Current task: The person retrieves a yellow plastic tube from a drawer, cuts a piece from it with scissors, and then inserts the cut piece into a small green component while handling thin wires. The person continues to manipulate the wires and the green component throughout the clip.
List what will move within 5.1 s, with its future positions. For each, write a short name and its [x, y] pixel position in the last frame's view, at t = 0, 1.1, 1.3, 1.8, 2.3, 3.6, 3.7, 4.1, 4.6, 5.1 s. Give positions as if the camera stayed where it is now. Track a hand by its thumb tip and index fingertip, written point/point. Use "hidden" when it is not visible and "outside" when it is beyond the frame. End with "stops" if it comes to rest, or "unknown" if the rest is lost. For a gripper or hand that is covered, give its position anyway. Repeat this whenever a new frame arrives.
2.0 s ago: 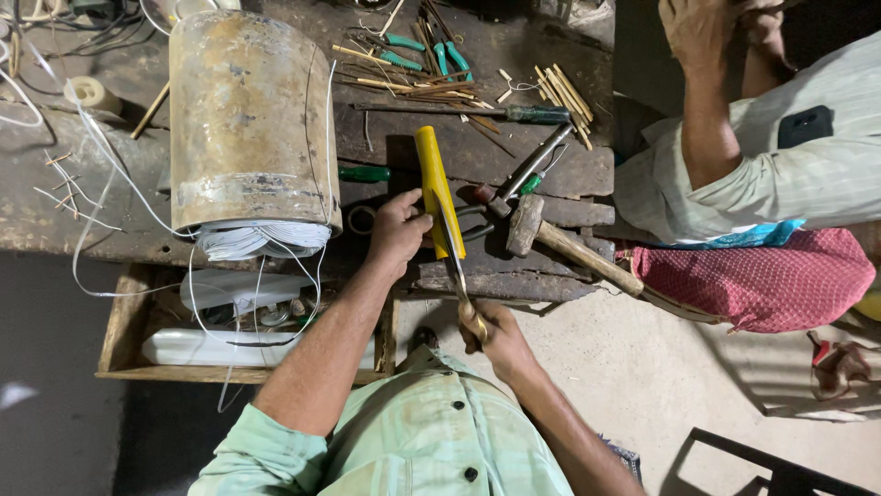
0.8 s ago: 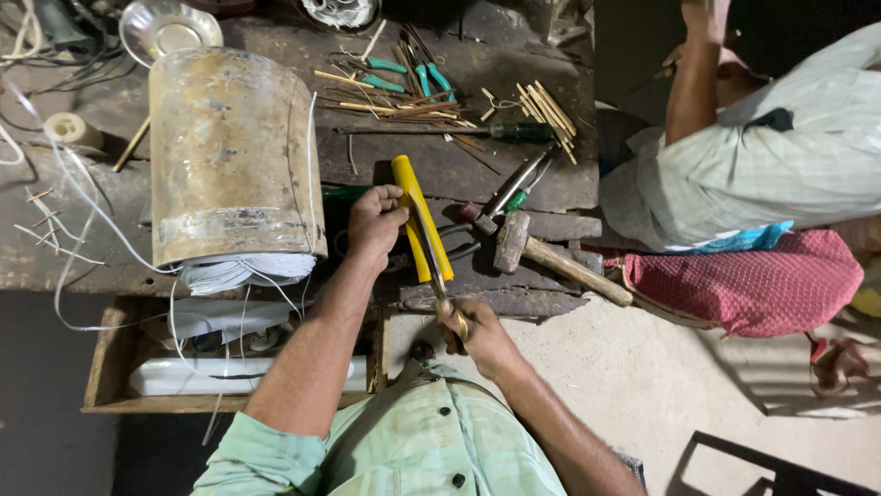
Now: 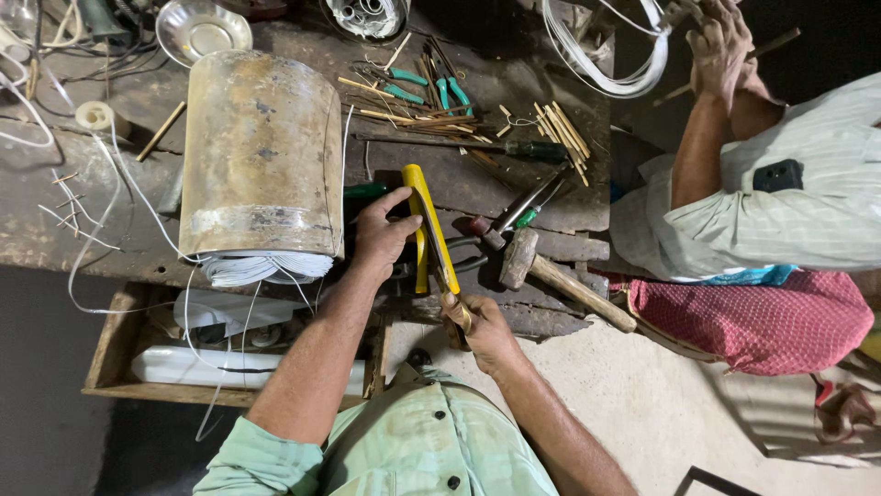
brass-handled scissors: [449, 281] [441, 259] [437, 247] [433, 245] [436, 244] [489, 335] [489, 336] [485, 338] [496, 361] [499, 339]
yellow tube-shaped roll: [423, 227] [415, 230] [418, 234] [416, 231] [420, 233] [414, 246] stops
short yellow strip: hidden hidden hidden hidden hidden [477, 246] [484, 253] [494, 266] [503, 263] [517, 285]
black tape strip with yellow backing: hidden hidden hidden hidden hidden [404, 303] [404, 308] [408, 319] [404, 323] [407, 335]
left hand: [421, 218]/[409, 188] [418, 221]/[403, 191] [421, 222]/[404, 190] [417, 221]/[401, 190] [422, 224]/[413, 195] [423, 293]/[459, 245] [424, 300]/[463, 249] [427, 310]/[466, 263] [425, 316]/[457, 267] [431, 335]/[461, 294]
right hand: [449, 297]/[446, 319] [449, 265]/[443, 294] [444, 250]/[436, 280] [446, 252]/[438, 281] [446, 251]/[440, 275] [517, 389]/[513, 378] [514, 392]/[512, 379] [508, 393]/[509, 380] [523, 413]/[517, 398] [513, 391]/[516, 384]

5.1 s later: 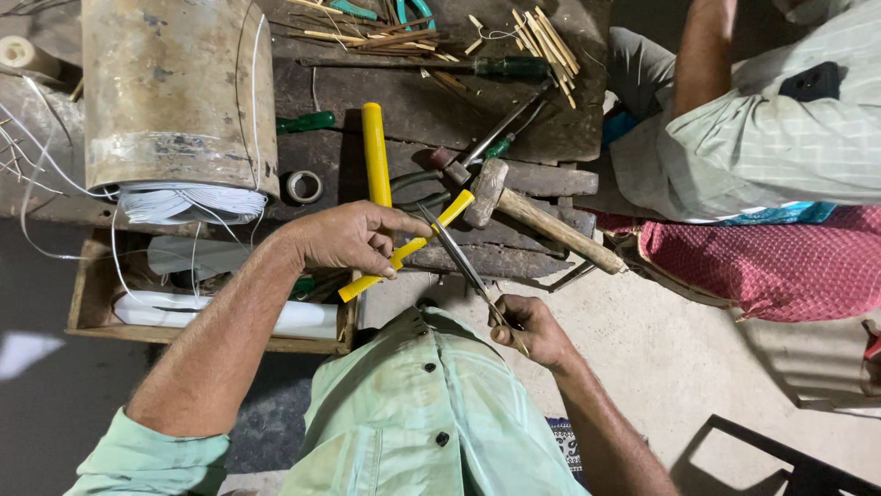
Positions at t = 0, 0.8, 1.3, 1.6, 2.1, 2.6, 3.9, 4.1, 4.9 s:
brass-handled scissors: [479, 284] [474, 281] [473, 249] [456, 233] [479, 219] [483, 214] [415, 170] [395, 173] [398, 178]
short yellow strip: [449, 214] [442, 223] [420, 182] stops
black tape strip with yellow backing: [369, 280] [375, 291] [366, 288] [352, 305] [344, 329] [335, 314] [319, 320] [307, 329] [269, 375]
left hand: [393, 279]/[429, 236] [393, 287]/[425, 241] [374, 278]/[376, 225] [348, 292]/[341, 254] [335, 315]/[324, 289] [317, 297]/[302, 279] [292, 329]/[280, 311] [274, 337]/[264, 317] [262, 367]/[280, 345]
right hand: [491, 336]/[498, 330] [485, 330]/[498, 328] [477, 291]/[498, 292] [459, 277]/[487, 263] [481, 270]/[513, 237] [494, 265]/[534, 233] [404, 204]/[418, 178] [388, 251]/[391, 230] [300, 370]/[297, 358]

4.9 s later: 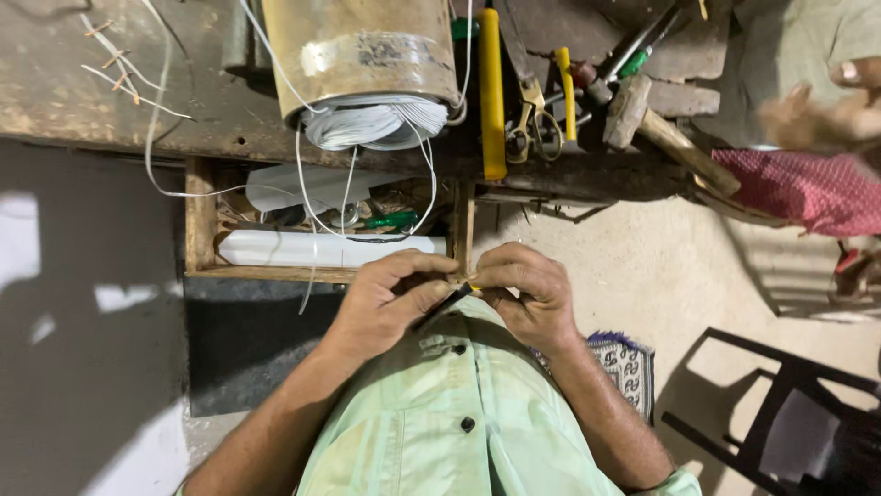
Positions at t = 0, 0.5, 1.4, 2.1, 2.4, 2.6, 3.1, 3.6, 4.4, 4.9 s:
black tape strip with yellow backing: [449, 298] [462, 294] [422, 335] [404, 333] [415, 333] [405, 324] [402, 237] [397, 234] [399, 237] [409, 248]
left hand: [445, 290]/[453, 269] [453, 294]/[455, 275] [414, 339]/[405, 327] [389, 343]/[380, 335] [413, 341]/[409, 333] [402, 335]/[397, 323] [393, 244]/[385, 215] [387, 243]/[389, 226] [391, 247]/[391, 230] [389, 250]/[391, 237]
right hand: [473, 292]/[478, 280] [472, 277]/[476, 271] [427, 323]/[432, 314] [514, 279]/[516, 271] [422, 338]/[408, 337] [413, 326]/[411, 325] [410, 238]/[407, 238] [400, 238]/[397, 238] [400, 244]/[394, 243] [420, 259]/[414, 258]

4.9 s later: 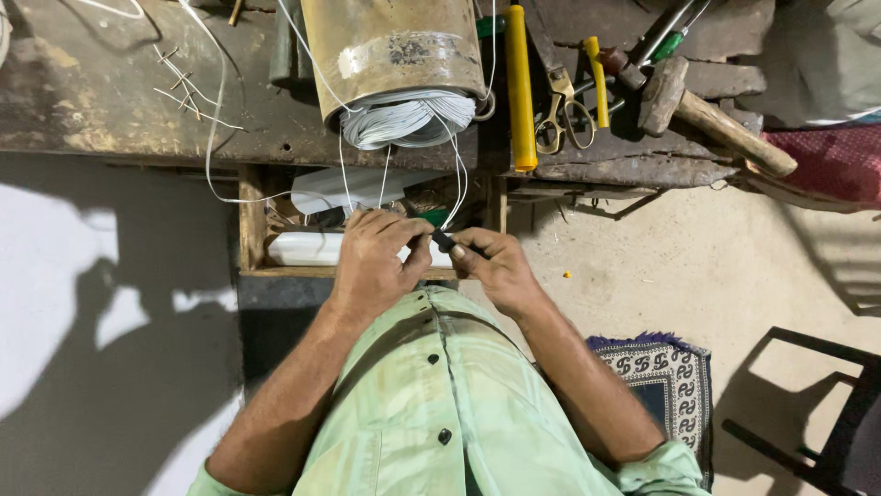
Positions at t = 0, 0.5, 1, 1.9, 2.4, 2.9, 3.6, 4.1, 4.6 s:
black tape strip with yellow backing: [443, 241] [415, 214] [409, 214] [421, 235] [434, 258] [427, 241] [396, 228] [398, 237] [402, 236]
thin white lead wires: [456, 208] [446, 165] [430, 217] [441, 212] [436, 209] [434, 211] [415, 211] stops
left hand: [424, 242]/[425, 229] [403, 247]/[404, 231] [412, 249]/[409, 228] [422, 247]/[424, 234] [418, 244]/[417, 234] [416, 245]/[415, 237] [398, 251]/[389, 240] [406, 244]/[401, 230] [400, 249]/[402, 221]
right hand: [454, 252]/[449, 252] [429, 204]/[420, 207] [412, 185]/[413, 188] [443, 248]/[438, 204] [436, 238]/[423, 238] [437, 234]/[435, 231] [420, 191]/[414, 205] [397, 198]/[403, 208] [388, 201]/[404, 213]

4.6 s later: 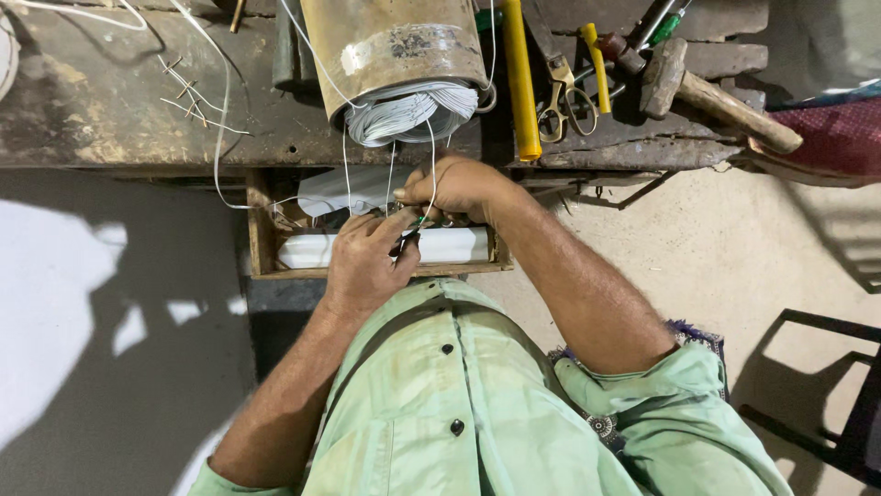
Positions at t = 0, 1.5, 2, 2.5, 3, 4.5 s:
black tape strip with yellow backing: [410, 231] [414, 248] [420, 256] [412, 196] [372, 194] [394, 206]
thin white lead wires: [429, 205] [435, 195] [435, 202] [425, 204] [439, 132] [450, 152]
left hand: [409, 244]/[410, 215] [396, 237]/[410, 232] [400, 234]/[411, 227] [397, 241]/[396, 234] [405, 231]/[397, 225] [397, 189]/[390, 197]
right hand: [395, 197]/[411, 209] [418, 231]/[423, 215] [441, 259]/[425, 246] [428, 199]/[420, 192] [380, 199]/[381, 184] [432, 233]/[412, 203]

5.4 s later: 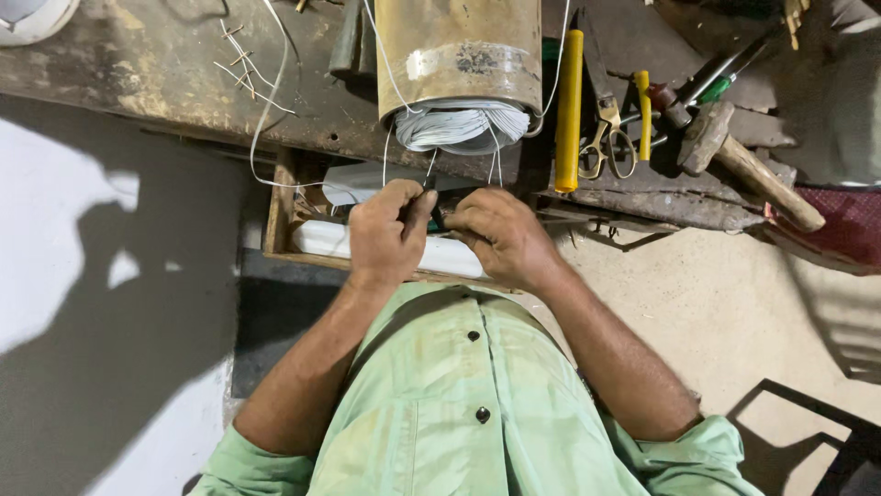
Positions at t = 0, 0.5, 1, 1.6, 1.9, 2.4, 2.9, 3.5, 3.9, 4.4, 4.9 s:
black tape strip with yellow backing: [432, 201] [446, 247] [446, 230] [446, 216] [456, 223] [459, 242] [443, 216] [450, 232] [452, 240] [458, 215] [467, 237]
thin white lead wires: [496, 171] [499, 171] [499, 172] [503, 171] [507, 173] [505, 169] [506, 173] [511, 172] stops
left hand: [432, 194]/[420, 196] [420, 238]/[431, 208] [433, 230]/[444, 212] [444, 197]/[432, 209] [448, 237]/[452, 183] [440, 234]/[451, 233] [436, 183]/[429, 180] [432, 220]/[440, 194] [448, 236]/[449, 230] [455, 225]/[453, 191] [468, 249]/[468, 241]
right hand: [459, 237]/[451, 222] [474, 242]/[455, 224] [459, 237]/[454, 227] [469, 239]/[461, 222] [477, 241]/[468, 221] [469, 231]/[463, 226] [462, 238]/[461, 222] [476, 235]/[467, 228] [472, 244]/[467, 231] [482, 242]/[471, 224] [477, 237]/[469, 230]

